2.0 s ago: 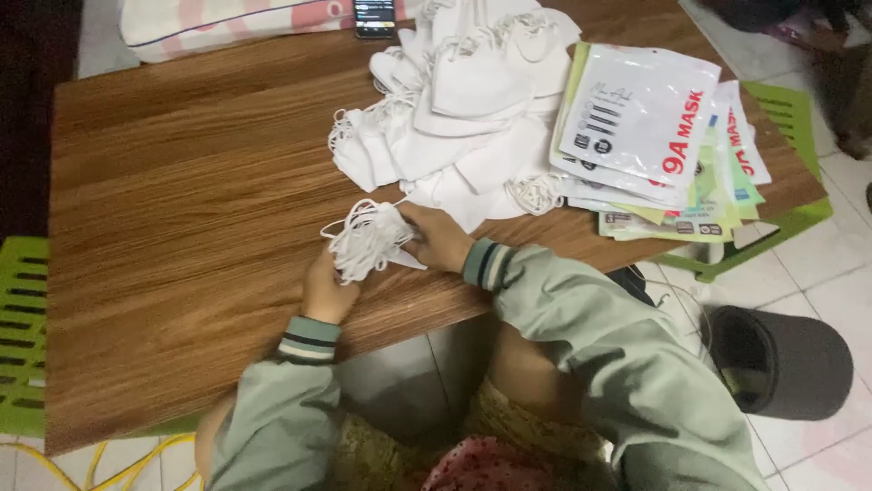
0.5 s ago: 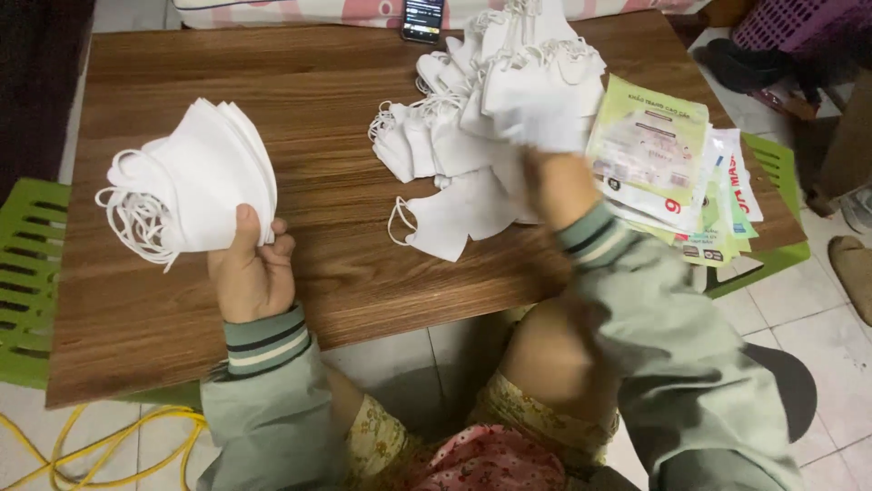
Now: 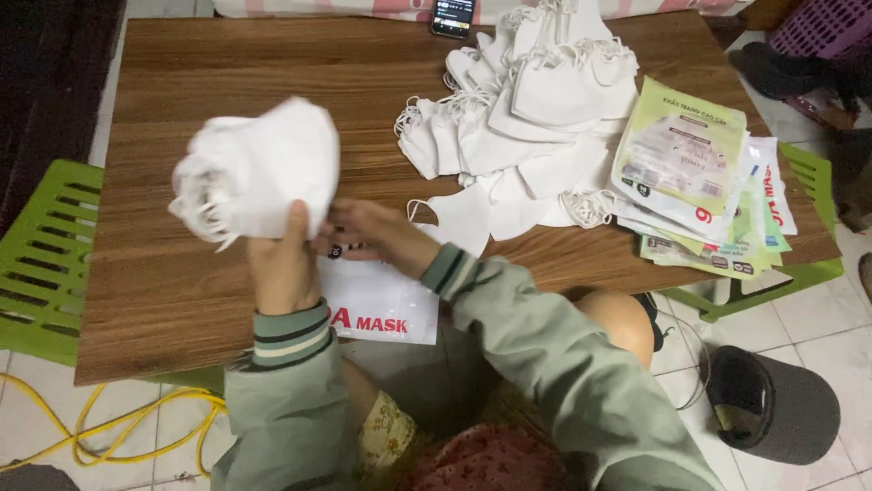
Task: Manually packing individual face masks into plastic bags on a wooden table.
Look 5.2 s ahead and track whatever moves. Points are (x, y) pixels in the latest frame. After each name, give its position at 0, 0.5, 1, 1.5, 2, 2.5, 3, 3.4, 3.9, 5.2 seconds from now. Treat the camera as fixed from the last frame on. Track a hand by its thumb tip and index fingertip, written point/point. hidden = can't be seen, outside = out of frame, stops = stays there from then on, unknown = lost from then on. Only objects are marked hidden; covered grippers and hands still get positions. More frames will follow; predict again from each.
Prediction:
stack of white face masks: (266, 170) (481, 186) (492, 202) (448, 301) (456, 321) (428, 267) (438, 251) hidden hidden hidden
white 9A MASK plastic bag: (377, 293) (363, 275) (346, 273) (370, 255) (413, 250) (380, 246) (396, 246) (406, 258) (431, 266) (250, 199)
left hand: (292, 197)/(287, 195) (445, 275)/(410, 249) (398, 274)/(393, 263) (404, 252)/(401, 243) (379, 235)/(376, 218) (401, 241)/(394, 227) (430, 265)/(420, 239) (469, 278)/(461, 251) (410, 249)/(386, 222) (341, 246)/(344, 234)
right hand: (351, 207)/(331, 203) (485, 180)/(493, 164) (500, 197)/(501, 180) (456, 294)/(430, 282) (454, 305)/(431, 293) (426, 254)/(433, 233) (406, 251)/(441, 244) (409, 256)/(426, 244) (448, 208)/(446, 206) (308, 258)/(274, 205)

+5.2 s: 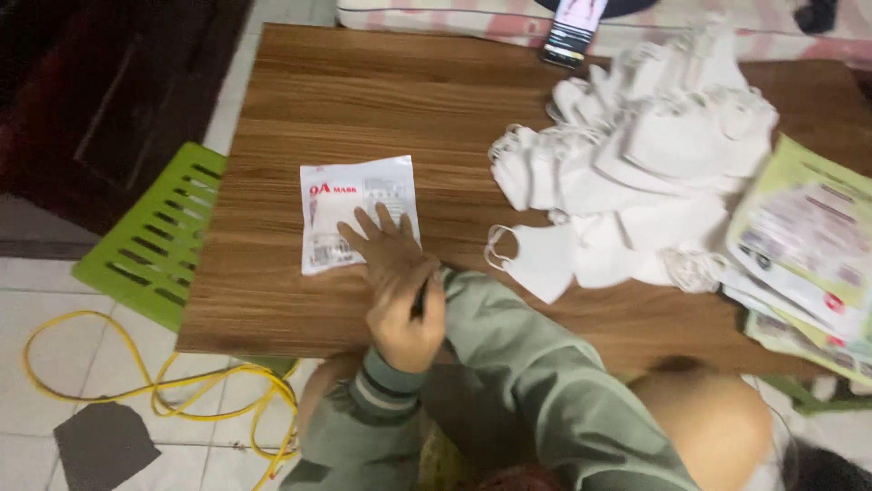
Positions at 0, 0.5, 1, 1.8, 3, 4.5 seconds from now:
white 9A MASK plastic bag: (358, 213) (302, 163) stops
white face mask: (540, 259) (540, 259) (540, 259) (540, 259) (516, 312) (494, 244)
bundle of white face masks: (688, 140) (688, 140) (688, 140) (688, 140) (688, 140) (769, 123)
left hand: (433, 269)/(438, 258) (395, 276)/(388, 262) (404, 269)/(404, 258) (492, 192)/(495, 182) (522, 290)/(517, 250) (464, 227)/(467, 220)
right hand: (393, 271)/(370, 215) (291, 216)/(285, 174) (464, 222)/(452, 186) (622, 191)/(653, 145) (524, 279)/(509, 268) (735, 154)/(752, 117)

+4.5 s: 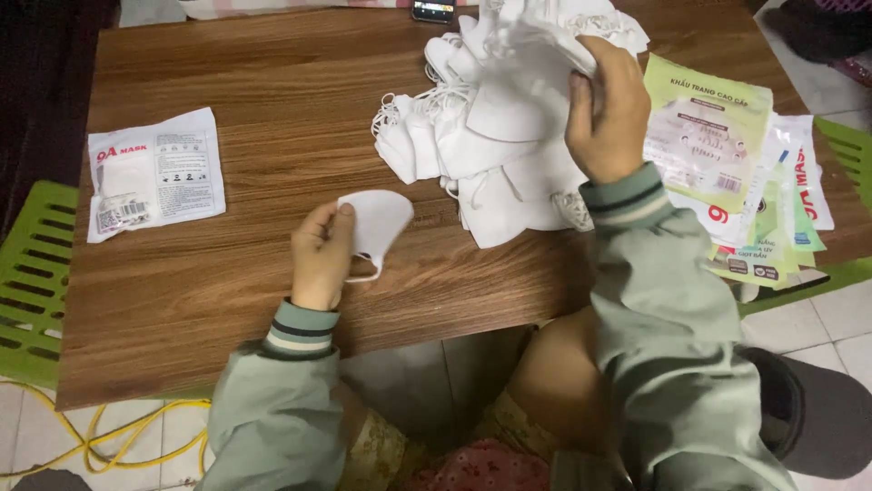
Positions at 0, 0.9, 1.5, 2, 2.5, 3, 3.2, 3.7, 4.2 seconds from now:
white face mask: (376, 224) (389, 232) (390, 235) (379, 227) (389, 238) hidden hidden hidden hidden
bundle of white face masks: (548, 48) (493, 212) stops
white face mask: hidden (475, 203) (475, 203) (473, 208) (441, 244) (430, 252) (429, 252) (393, 229) (390, 232)
left hand: (346, 213)/(353, 204) (351, 208)/(358, 203) (355, 212)/(363, 207) (354, 212)/(363, 208) (377, 220)/(386, 215) (389, 226)/(396, 220) (393, 225)/(400, 218) (367, 217)/(375, 208) (361, 215)/(369, 208)
right hand: (583, 83)/(582, 41) (484, 198)/(481, 169) (486, 195)/(480, 172) (469, 191)/(473, 181) (436, 221)/(436, 212) (424, 227)/(427, 219) (424, 227)/(426, 220) (465, 190)/(465, 178) (488, 196)/(486, 175)

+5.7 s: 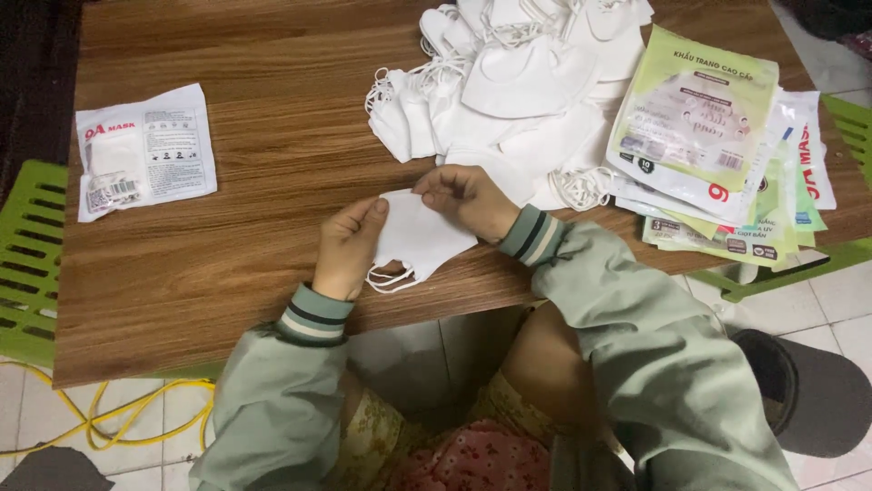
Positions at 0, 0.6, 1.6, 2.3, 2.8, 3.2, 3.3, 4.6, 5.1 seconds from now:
white face mask: (424, 232) (411, 233) (402, 224) (378, 217) hidden hidden hidden hidden hidden
white face mask: hidden hidden (470, 185) (465, 209) (428, 239) (395, 218) stops
left hand: (380, 201)/(390, 200) (390, 208)/(384, 179) (375, 211)/(389, 200) (368, 199)/(375, 195) (390, 211)/(396, 213) (370, 202)/(376, 203) stops
right hand: (426, 199)/(416, 193) (416, 222)/(414, 204) (487, 172)/(487, 158) (459, 193)/(456, 182) (421, 216)/(417, 205) (476, 177)/(475, 155) (481, 180)/(479, 154) (481, 182)/(483, 154) (478, 169)/(477, 161)

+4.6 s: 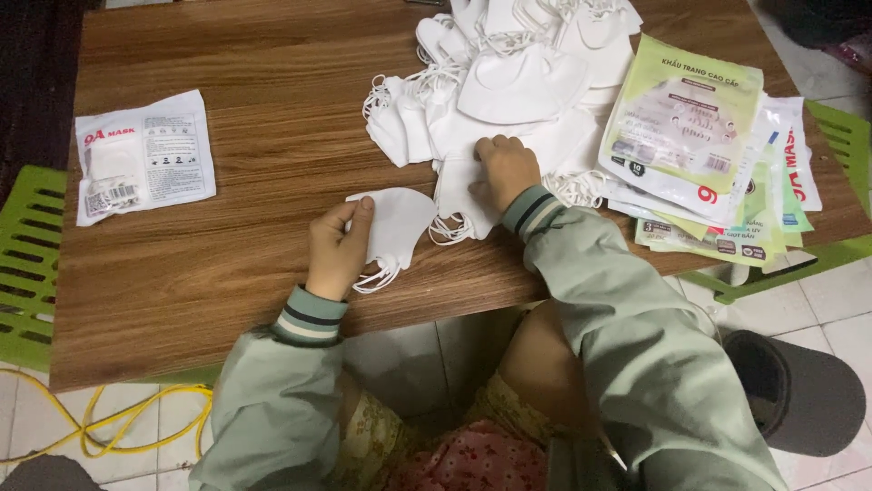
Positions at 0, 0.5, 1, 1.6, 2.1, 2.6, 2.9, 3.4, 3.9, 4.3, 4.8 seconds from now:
bundle of white face masks: (465, 196) (465, 196) (465, 196) (465, 196) (465, 196) (465, 196) (465, 196) (465, 196) (465, 202) (469, 201) (475, 179)
white face mask: (396, 222) (393, 222) (380, 216) hidden hidden hidden hidden hidden hidden hidden hidden
white face mask: (463, 190) (465, 190) (457, 210) (426, 237) (423, 241) (390, 221) stops
white face mask: hidden hidden hidden hidden hidden (463, 192) (463, 192) (463, 192) (464, 196) (470, 194) (475, 173)
left hand: (367, 203)/(381, 212) (363, 202)/(377, 212) (356, 199)/(365, 205) (381, 209)/(392, 211) (389, 213)/(396, 213) (365, 202)/(374, 203) stops
right hand: (479, 185)/(480, 158) (476, 172)/(475, 164) (459, 179)/(456, 170) (423, 204)/(424, 197) (417, 212)/(417, 203) (461, 173)/(460, 164) (483, 182)/(483, 160) (484, 176)/(485, 161) (484, 163)/(486, 158) (486, 179)/(494, 155) (490, 152)/(499, 119)

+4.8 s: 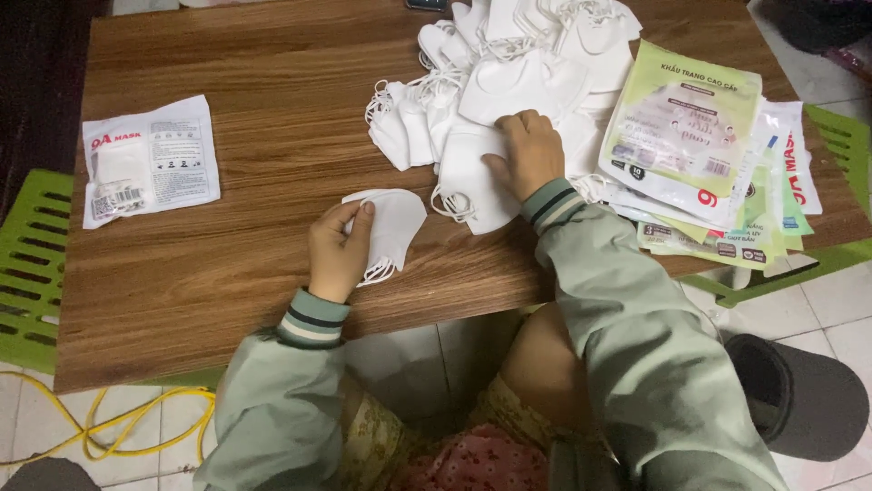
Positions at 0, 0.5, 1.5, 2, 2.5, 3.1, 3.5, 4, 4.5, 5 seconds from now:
white face mask: (476, 177) (475, 179) (475, 179) (472, 163) (419, 226) (411, 232) (395, 224) (396, 224) (394, 225) (387, 220)
white face mask: hidden hidden hidden hidden (478, 170) (478, 170) (478, 170) (478, 170) (478, 170) (457, 177)
right hand: (490, 157)/(500, 125) (496, 174)/(507, 146) (501, 167)/(502, 158) (492, 138)/(498, 131) (435, 197)/(437, 191) (425, 204)/(427, 199) (494, 173)/(498, 146) (500, 175)/(502, 139) (502, 169)/(500, 147) (471, 158)/(475, 149)

